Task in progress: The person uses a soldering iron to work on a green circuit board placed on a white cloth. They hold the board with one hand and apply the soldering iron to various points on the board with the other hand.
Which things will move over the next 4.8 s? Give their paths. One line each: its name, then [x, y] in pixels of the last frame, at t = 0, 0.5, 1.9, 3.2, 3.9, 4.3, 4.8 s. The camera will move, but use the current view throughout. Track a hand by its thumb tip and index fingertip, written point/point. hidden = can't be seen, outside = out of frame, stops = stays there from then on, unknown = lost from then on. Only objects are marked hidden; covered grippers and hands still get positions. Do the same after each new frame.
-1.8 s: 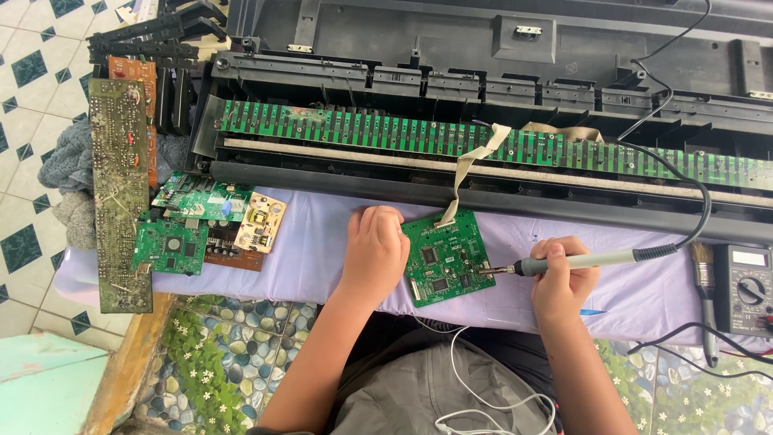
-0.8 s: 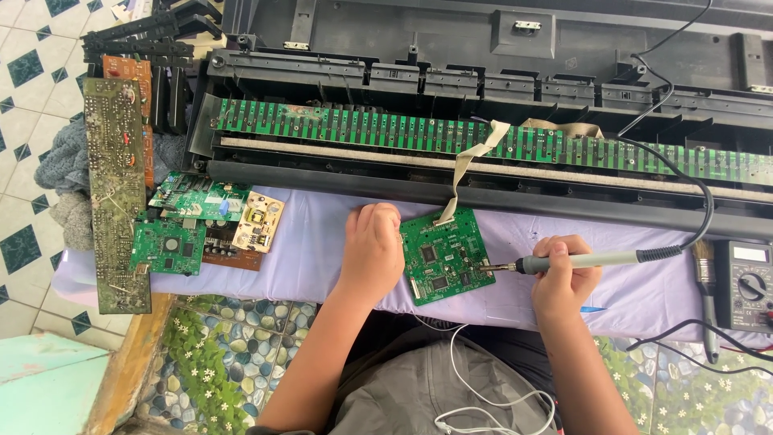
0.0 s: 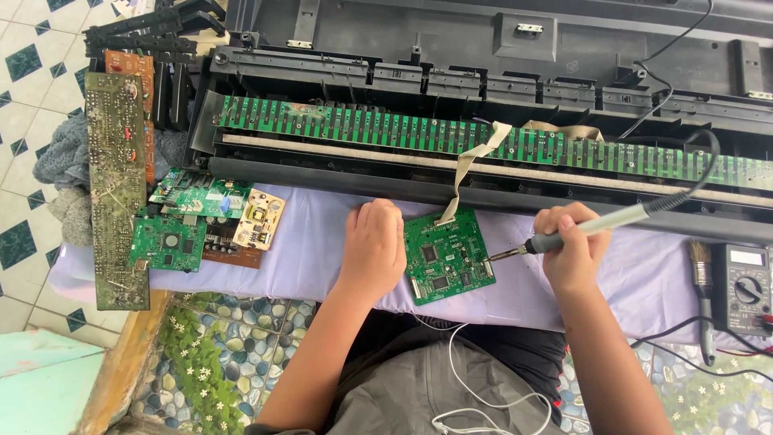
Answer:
soldering iron with grey and white handle: [580, 231] [565, 243] [565, 244] [580, 236] [586, 237] [579, 235] [578, 234]
left hand: [395, 222]/[396, 232] [384, 223]/[394, 229] [390, 221]/[398, 229] [424, 231]/[420, 215] [419, 227]/[418, 219] [416, 227]/[417, 219] [411, 228]/[419, 218]
right hand: [562, 216]/[554, 235] [546, 230]/[540, 248] [546, 231]/[542, 250] [571, 219]/[560, 240] [576, 216]/[566, 240] [567, 215]/[560, 240] [558, 218]/[553, 242]

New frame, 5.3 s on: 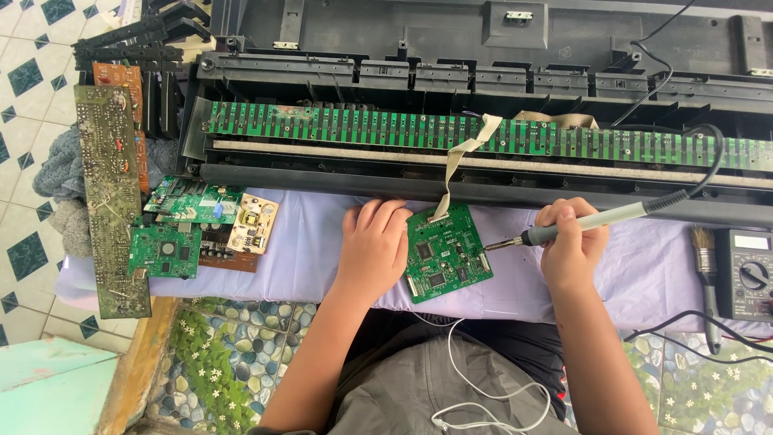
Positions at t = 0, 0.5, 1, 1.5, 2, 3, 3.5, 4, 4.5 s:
soldering iron with grey and white handle: [572, 225] [577, 231] [562, 239] stops
right hand: [565, 202]/[550, 227] [570, 211]/[557, 232] [551, 218]/[539, 240] [550, 216]/[540, 238] [549, 214]/[535, 236] [547, 214]/[544, 238] stops

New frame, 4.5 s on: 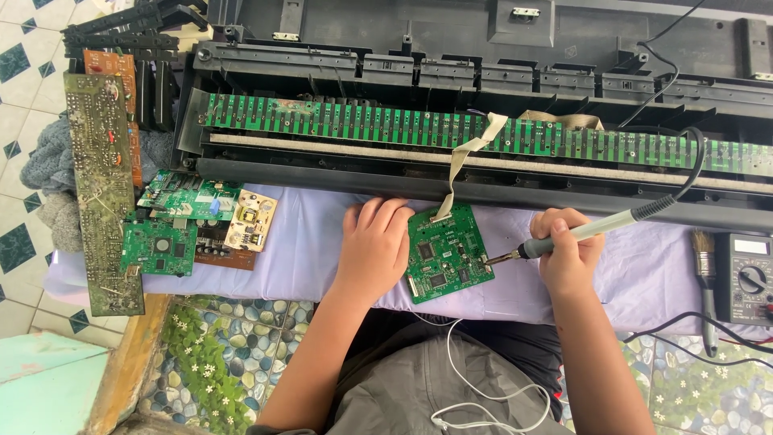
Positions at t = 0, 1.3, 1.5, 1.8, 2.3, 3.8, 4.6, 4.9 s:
soldering iron with grey and white handle: [568, 236] [558, 243] [547, 246] [546, 247] [549, 245] [539, 254] [525, 253] [531, 249]
right hand: [557, 217]/[547, 240] [546, 225]/[536, 247] [527, 232]/[521, 250] [525, 232]/[517, 247] [529, 229]/[523, 247] [507, 246]/[506, 261] [498, 249]/[492, 254] [503, 241]/[497, 254]

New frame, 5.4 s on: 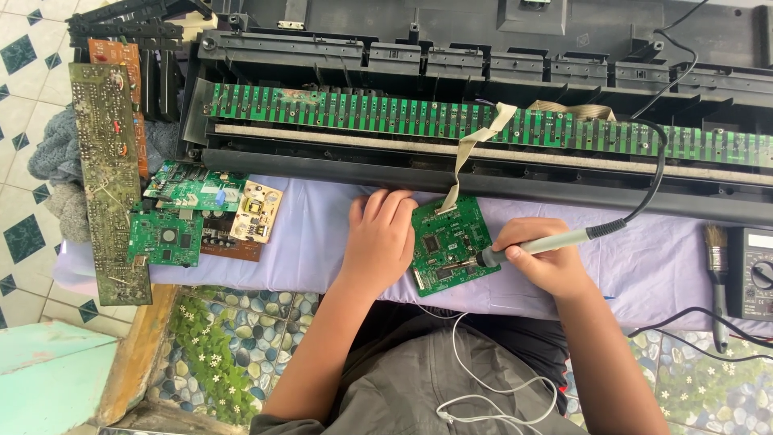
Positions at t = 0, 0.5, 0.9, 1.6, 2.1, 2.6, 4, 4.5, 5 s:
right hand: [503, 242]/[494, 250] [500, 248]/[495, 255] [501, 248]/[498, 258] [496, 245]/[496, 259] [500, 243]/[500, 257] [499, 246]/[498, 257] [514, 230]/[513, 247] stops

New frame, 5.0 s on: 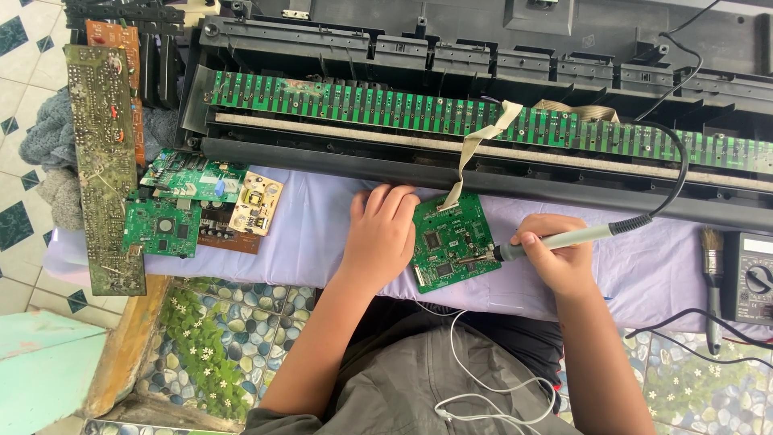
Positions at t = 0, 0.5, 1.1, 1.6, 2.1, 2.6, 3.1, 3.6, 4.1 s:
soldering iron with grey and white handle: [546, 243] [546, 243] [534, 243] [545, 241] [534, 249] [533, 255] [535, 291] [579, 292] [612, 270]
right hand: [518, 228]/[515, 247] [518, 230]/[516, 247] [504, 238]/[501, 245] [515, 228]/[512, 241] [500, 244]/[501, 254] [504, 245]/[501, 255] [506, 266]/[499, 278] [583, 274]/[555, 274] [617, 253]/[588, 258]

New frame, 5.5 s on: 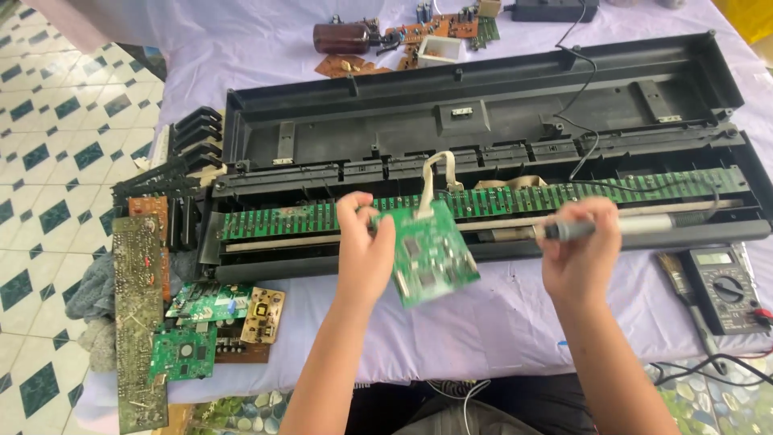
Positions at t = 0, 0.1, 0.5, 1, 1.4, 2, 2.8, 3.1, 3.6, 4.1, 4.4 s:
soldering iron with grey and white handle: [597, 227] [570, 183] [491, 140] [500, 155] [526, 129] [504, 124] [502, 138] [479, 154] stops
square green circuit board with ribbon cable: [429, 253] [427, 218] [412, 206] stops
left hand: [387, 224]/[373, 203] [386, 186]/[368, 168] [390, 172]/[387, 159] [380, 170]/[394, 163] [378, 165]/[397, 163] [381, 168]/[395, 164] [370, 169]/[393, 164] stops
right hand: [608, 206]/[584, 214] [562, 162]/[545, 170] [478, 126]/[458, 154] [505, 137]/[474, 153] [533, 110]/[507, 132] [499, 107]/[480, 131] [492, 117]/[472, 142] [460, 142]/[447, 163] [467, 139]/[451, 163] [464, 141]/[452, 170] [469, 134]/[451, 163]

